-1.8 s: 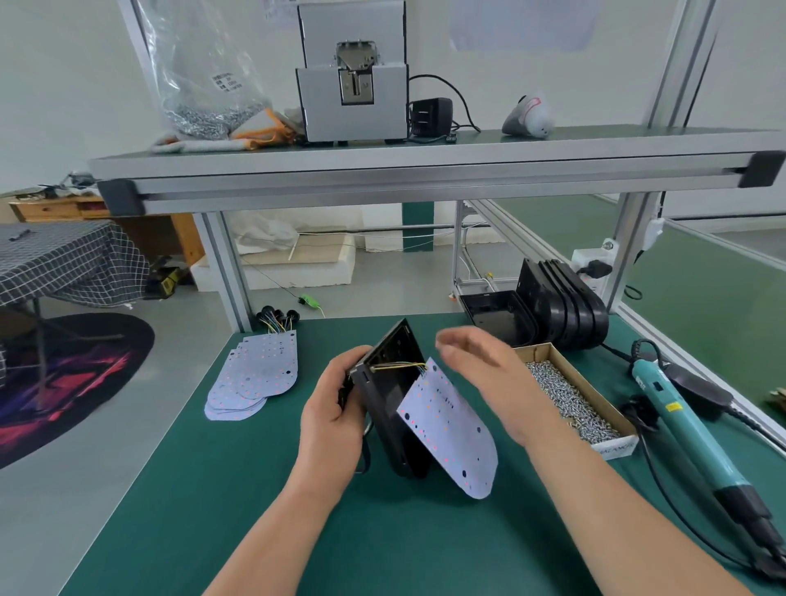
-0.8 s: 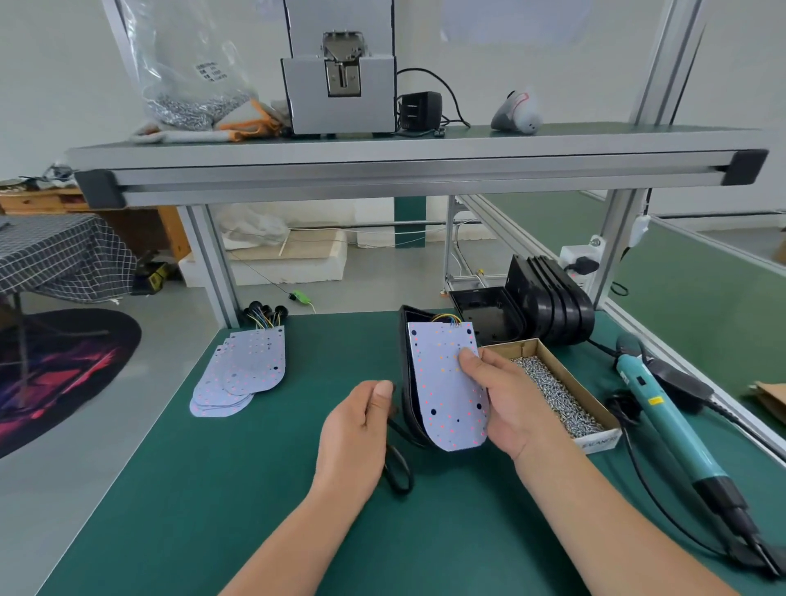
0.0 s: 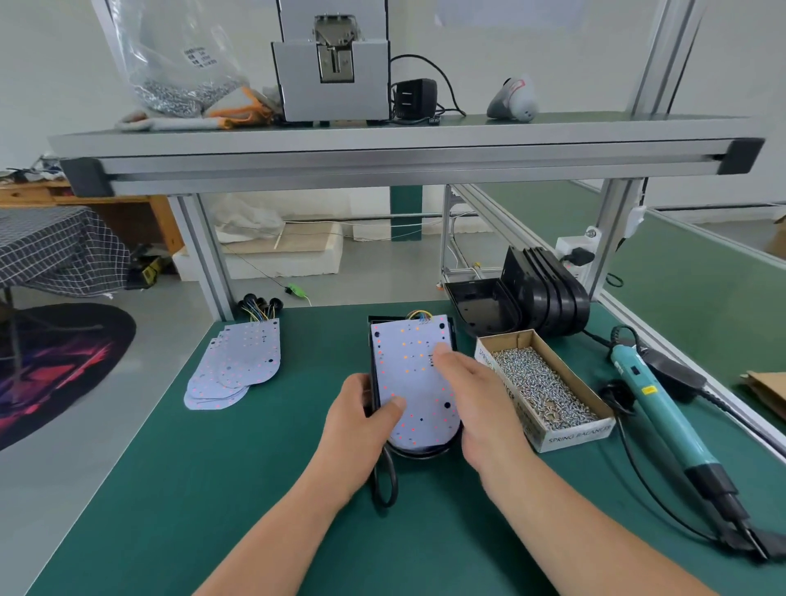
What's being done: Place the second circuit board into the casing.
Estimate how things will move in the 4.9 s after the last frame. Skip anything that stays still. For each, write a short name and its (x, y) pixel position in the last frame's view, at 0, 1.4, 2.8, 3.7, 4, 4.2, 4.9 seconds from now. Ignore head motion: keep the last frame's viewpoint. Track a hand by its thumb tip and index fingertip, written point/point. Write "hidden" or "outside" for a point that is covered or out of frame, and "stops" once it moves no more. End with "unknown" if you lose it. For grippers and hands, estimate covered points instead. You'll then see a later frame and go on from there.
white LED circuit board: (414, 381) (425, 392) (433, 417) (410, 413) (412, 415) (411, 416) (406, 411)
black plastic casing: (413, 388) (423, 392) (429, 418) (402, 415) stops
left hand: (400, 396)/(387, 386) (404, 401)/(401, 382) (414, 399)/(414, 390) (398, 388)/(396, 388) (398, 385)/(395, 390) (398, 384)/(392, 391) (392, 382)/(389, 395)
right hand: (433, 348)/(424, 370) (448, 352)/(445, 322) (438, 380)/(420, 367) (433, 350)/(434, 324) (428, 359)/(437, 340) (427, 358)/(438, 340) (424, 362)/(425, 349)

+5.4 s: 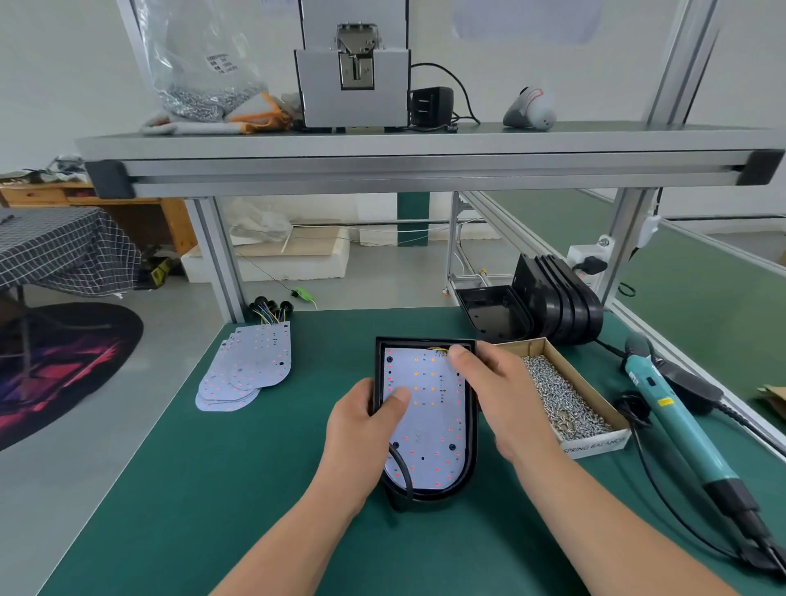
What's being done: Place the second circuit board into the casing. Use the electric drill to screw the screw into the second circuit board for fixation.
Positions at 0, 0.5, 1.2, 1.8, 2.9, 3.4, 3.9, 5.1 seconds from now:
white LED circuit board: (424, 418) (420, 410) (478, 371) (440, 426) (479, 454) stops
black plastic casing: (424, 419) (420, 411) (473, 366) (440, 426) (489, 457) stops
teal electric screwdriver: (689, 436) (689, 436) (689, 436) (689, 436) hidden (697, 423) (728, 403) (730, 395)
left hand: (403, 386)/(394, 404) (390, 371)/(397, 397) (407, 406)/(404, 392) (377, 432)/(381, 435) (409, 397)/(398, 364) (537, 413)/(546, 416) (574, 421)/(583, 430) (572, 380)/(596, 383)
right hand: (453, 351)/(451, 365) (435, 380)/(436, 357) (479, 355)/(467, 348) (448, 402)/(447, 377) (592, 370)/(598, 367) (667, 434)/(680, 431) (704, 389)/(677, 389) (708, 381)/(680, 377)

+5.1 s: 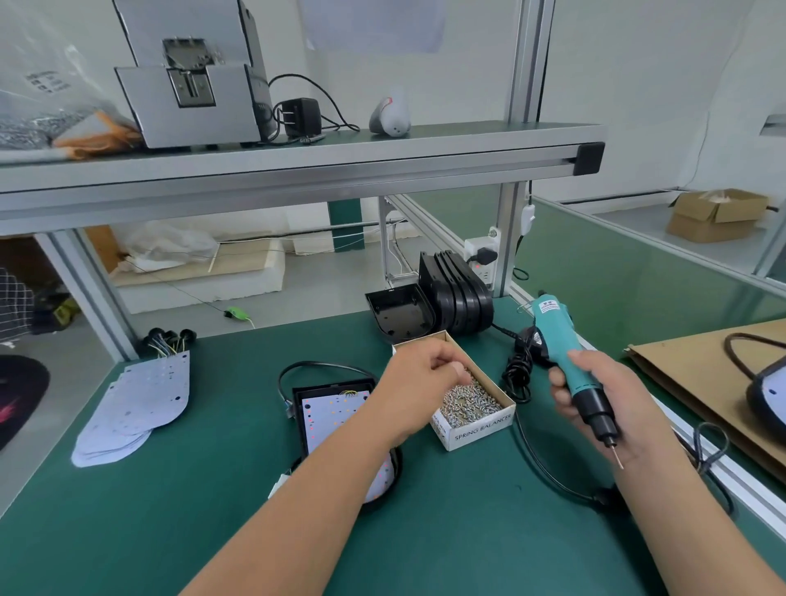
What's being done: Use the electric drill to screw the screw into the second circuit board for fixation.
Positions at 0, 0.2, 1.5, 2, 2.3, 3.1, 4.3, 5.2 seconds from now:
teal electric screwdriver: (574, 364) (578, 363) (454, 336) (448, 342) (448, 341) (448, 341) (447, 355) (389, 366)
small silver screw: hidden hidden (348, 414) (356, 423) (356, 424) (356, 427) (358, 431) (346, 477)
left hand: (454, 370)/(470, 370) (427, 364)/(434, 357) (337, 420)/(353, 408) (348, 431)/(362, 415) (349, 433)/(360, 415) (347, 432)/(358, 412) (316, 414)/(336, 399) (331, 440)/(332, 424)
right hand: (565, 353)/(547, 352) (567, 343)/(543, 347) (439, 301)/(435, 294) (430, 309)/(438, 320) (431, 308)/(439, 319) (427, 310)/(435, 321) (430, 319)/(433, 333) (362, 363)/(372, 365)

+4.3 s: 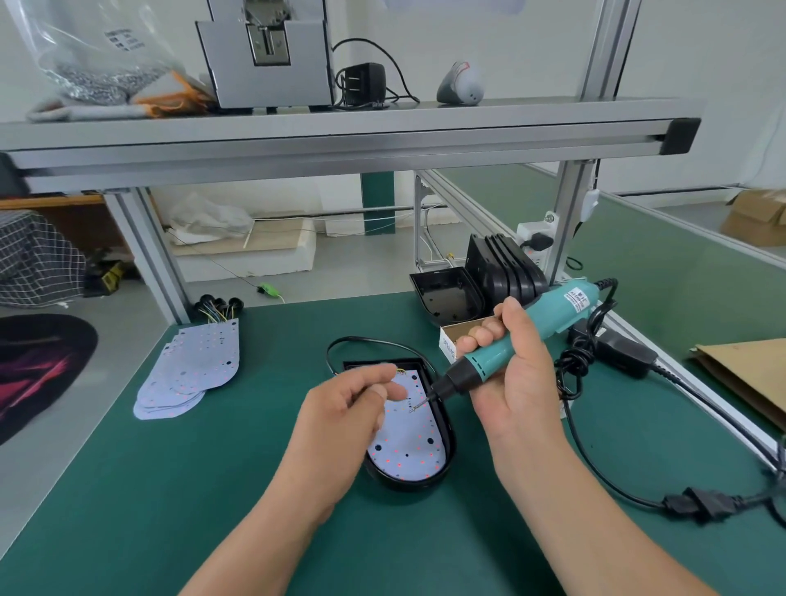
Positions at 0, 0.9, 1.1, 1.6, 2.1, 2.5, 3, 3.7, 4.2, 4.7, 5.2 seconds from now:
teal electric screwdriver: (522, 337) (467, 340) (452, 342) (459, 340) (528, 331) (532, 328) (535, 324) (538, 322) (533, 319) (522, 332) (544, 320)
small silver screw: (415, 408) (406, 452) (401, 456) hidden hidden hidden hidden hidden hidden hidden hidden
small silver screw: hidden hidden hidden hidden hidden hidden (406, 398) (413, 395) (412, 396) (411, 397) (427, 376)
left hand: (373, 388)/(396, 374) (384, 415)/(383, 400) (388, 419)/(382, 417) (389, 418)/(386, 415) (344, 392)/(357, 373) (389, 384)/(407, 378) (403, 391)/(403, 408) (411, 410)/(412, 400) (408, 404)/(408, 398) (392, 390)/(404, 383) (393, 393)/(378, 416)
right hand: (497, 299)/(498, 314) (426, 340)/(436, 342) (402, 356)/(411, 354) (407, 352)/(413, 340) (501, 301)/(507, 313) (508, 297)/(510, 305) (515, 288)/(513, 294) (517, 287)/(515, 293) (504, 287)/(506, 294) (510, 294)/(502, 305) (524, 288)/(525, 301)

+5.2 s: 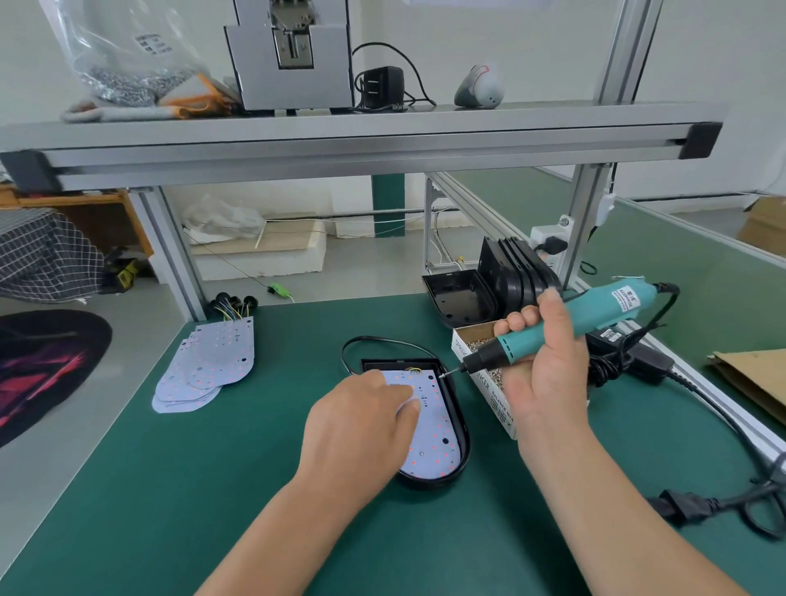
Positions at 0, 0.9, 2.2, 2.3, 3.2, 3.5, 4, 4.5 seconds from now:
teal electric screwdriver: (560, 323) (507, 306) (543, 325) (544, 324) (548, 319) (545, 320) stops
left hand: (407, 392)/(392, 415) (428, 422)/(399, 449) (379, 386)/(398, 360) (382, 378)/(395, 363) (404, 382)/(416, 378) (414, 376)/(421, 393) (419, 400)/(430, 387) (414, 397)/(423, 386)
right hand: (540, 290)/(541, 304) (468, 298)/(477, 300) (516, 297)/(522, 305) (516, 294)/(523, 303) (527, 285)/(525, 291) (524, 285)/(520, 291) (520, 286)/(518, 292) (516, 286)/(516, 290)

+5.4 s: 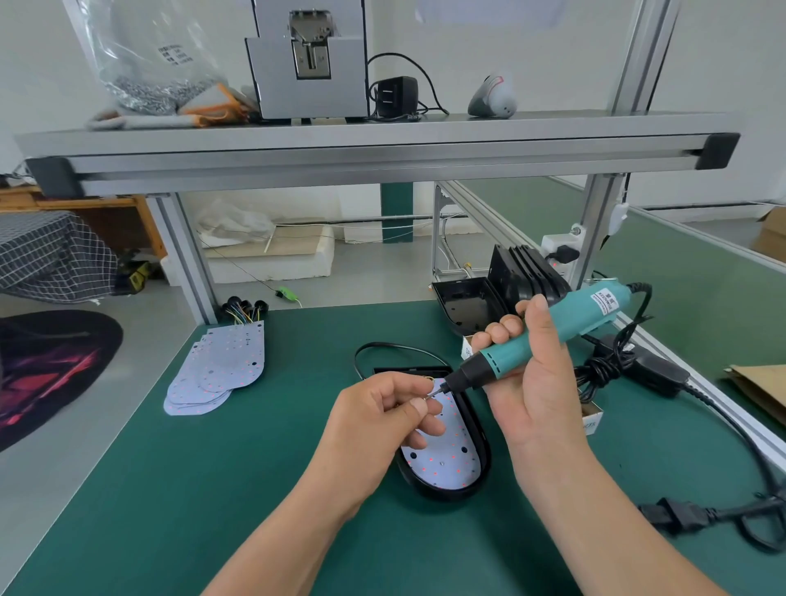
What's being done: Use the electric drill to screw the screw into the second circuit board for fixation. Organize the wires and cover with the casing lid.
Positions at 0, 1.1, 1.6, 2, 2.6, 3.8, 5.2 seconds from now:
white LED circuit board: (446, 441) (446, 441) (446, 441) (446, 441) (446, 441) (446, 441) (406, 427)
black plastic casing: (447, 442) (447, 442) (447, 442) (447, 442) (447, 442) (447, 442) (415, 417)
teal electric screwdriver: (540, 334) (487, 321) (477, 320) (452, 310) (465, 310) (628, 390) (629, 386)
small silver screw: (429, 397) (395, 397) (393, 398) (390, 399) hidden hidden hidden
left hand: (419, 404)/(429, 390) (396, 431)/(381, 425) (394, 428)/(383, 420) (394, 425)/(384, 416) (392, 428)/(376, 420) (448, 398)/(480, 386) (342, 339)/(379, 357)
right hand: (529, 296)/(519, 310) (458, 302)/(468, 308) (443, 303)/(454, 308) (409, 313)/(423, 313) (424, 311)/(429, 296) (596, 378)/(613, 365) (444, 407)/(430, 377)

